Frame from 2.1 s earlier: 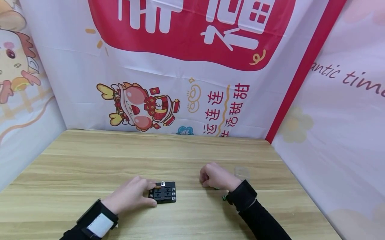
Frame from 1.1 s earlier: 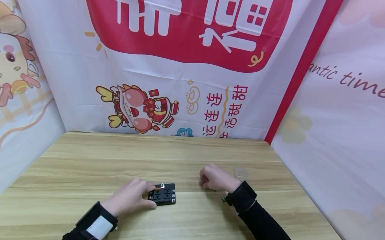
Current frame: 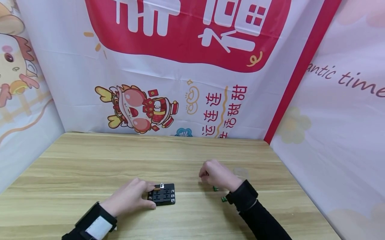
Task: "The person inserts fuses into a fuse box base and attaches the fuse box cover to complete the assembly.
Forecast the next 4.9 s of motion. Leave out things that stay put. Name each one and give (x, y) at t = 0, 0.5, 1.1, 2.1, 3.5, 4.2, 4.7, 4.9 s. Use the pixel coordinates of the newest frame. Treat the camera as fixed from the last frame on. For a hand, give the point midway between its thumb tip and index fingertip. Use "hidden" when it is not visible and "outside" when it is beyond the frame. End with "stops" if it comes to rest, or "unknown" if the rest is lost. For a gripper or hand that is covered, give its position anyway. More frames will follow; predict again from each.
small orange blade fuse: hidden hidden (198, 176) (197, 175) (187, 178) stops
right hand: (198, 177) (197, 175) (194, 175) (193, 173) (184, 177) (182, 178) stops

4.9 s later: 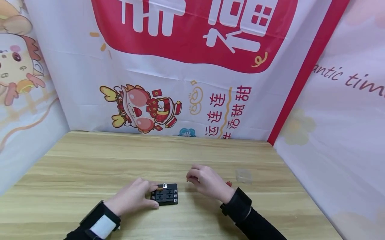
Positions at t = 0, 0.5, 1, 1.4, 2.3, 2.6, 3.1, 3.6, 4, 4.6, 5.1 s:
small orange blade fuse: (188, 180) (187, 181) (177, 188) (173, 188) (168, 187) (166, 187) hidden hidden hidden hidden hidden
right hand: (184, 179) (183, 181) (174, 187) (170, 189) (164, 188) (162, 188) (159, 189) (157, 191) stops

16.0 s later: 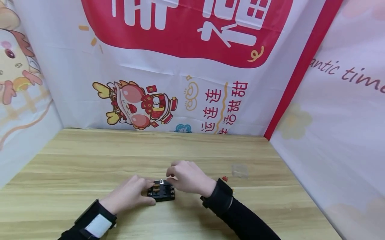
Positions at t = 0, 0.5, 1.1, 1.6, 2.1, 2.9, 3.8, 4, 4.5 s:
right hand: (165, 178) (185, 173) (202, 174) (219, 175) (223, 177) stops

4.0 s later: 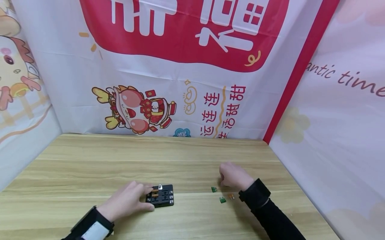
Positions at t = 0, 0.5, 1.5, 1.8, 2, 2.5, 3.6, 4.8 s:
small red blade fuse: hidden hidden hidden hidden hidden hidden (211, 171) (202, 174)
right hand: (221, 181) (221, 183) (221, 177) (221, 175) (221, 175) (219, 174) (207, 171) (199, 175)

